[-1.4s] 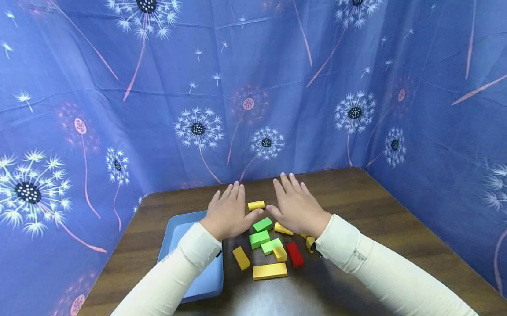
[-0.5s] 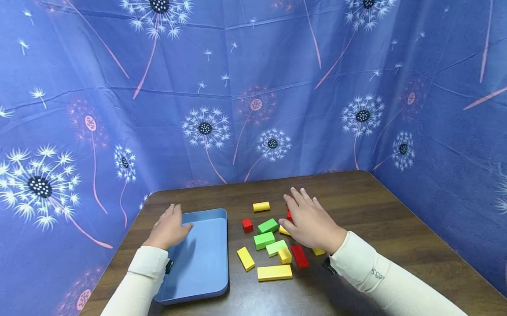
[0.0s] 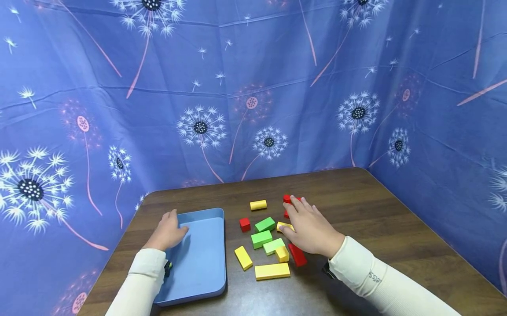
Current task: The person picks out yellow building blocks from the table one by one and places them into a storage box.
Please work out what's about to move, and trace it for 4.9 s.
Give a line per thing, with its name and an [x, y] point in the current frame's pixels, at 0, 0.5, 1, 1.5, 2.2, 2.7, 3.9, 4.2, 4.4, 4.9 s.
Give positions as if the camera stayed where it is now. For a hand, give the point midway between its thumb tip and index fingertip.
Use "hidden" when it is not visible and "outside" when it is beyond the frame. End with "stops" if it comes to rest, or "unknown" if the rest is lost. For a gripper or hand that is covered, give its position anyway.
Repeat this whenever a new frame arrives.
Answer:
yellow cylinder block: [284, 226] [284, 226] [284, 226] [284, 228] [283, 230] [278, 225] [240, 232] [234, 236] [231, 238] [223, 243]
right hand: [287, 218] [293, 223] [291, 228] [290, 230] [292, 234] [286, 228] [247, 235] [242, 239] [238, 241] [230, 245]

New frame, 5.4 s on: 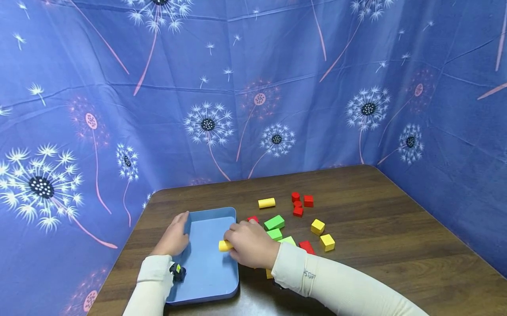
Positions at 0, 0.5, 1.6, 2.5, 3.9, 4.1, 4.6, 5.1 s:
yellow cylinder block: [226, 246] [217, 252] [212, 272] [213, 271] stops
right hand: [233, 248] [223, 255] [217, 274] [219, 276] [253, 261] [255, 267] stops

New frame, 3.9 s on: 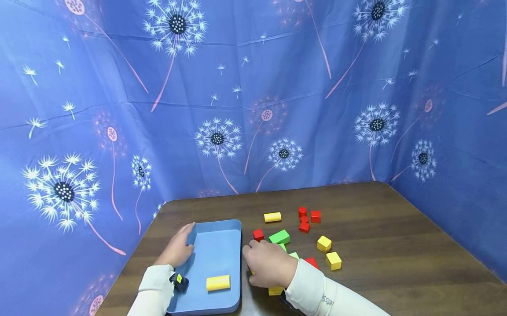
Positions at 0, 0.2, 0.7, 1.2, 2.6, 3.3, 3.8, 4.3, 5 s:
yellow rectangular block: hidden [253, 275] [253, 275] [253, 275] [253, 273] [251, 268] [245, 268] [236, 272] [227, 280]
right hand: [255, 273] [256, 279] [256, 279] [255, 279] [256, 279] [255, 274] [245, 275] [235, 278] [224, 290]

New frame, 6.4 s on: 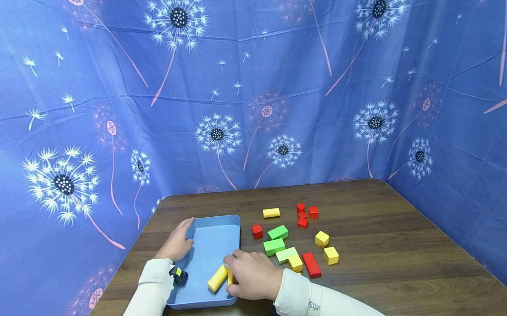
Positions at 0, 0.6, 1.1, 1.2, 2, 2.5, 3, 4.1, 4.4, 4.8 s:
right hand: [229, 282] [230, 283] [235, 290] [233, 289] [227, 283] [239, 246] [256, 223] [268, 215] [270, 217] [273, 220]

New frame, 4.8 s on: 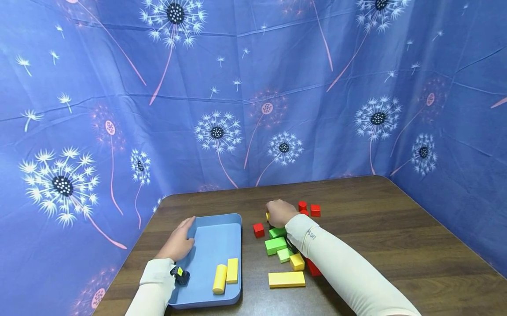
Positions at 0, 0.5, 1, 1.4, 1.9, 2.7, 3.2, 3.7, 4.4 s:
yellow cylinder block: [268, 216] [267, 214] [261, 221] [256, 222] [256, 220] [236, 223] [223, 239] [220, 248] [221, 251]
right hand: [274, 219] [274, 218] [273, 218] [266, 226] [267, 224] [244, 227] [233, 241] [228, 251] [229, 253]

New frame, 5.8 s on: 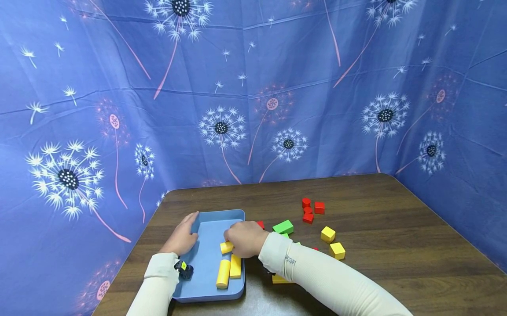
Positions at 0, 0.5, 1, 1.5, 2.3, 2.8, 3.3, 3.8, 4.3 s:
right hand: [235, 250] [235, 250] [235, 247] [243, 243] [283, 239] [301, 224] [316, 220] [324, 225] [328, 233]

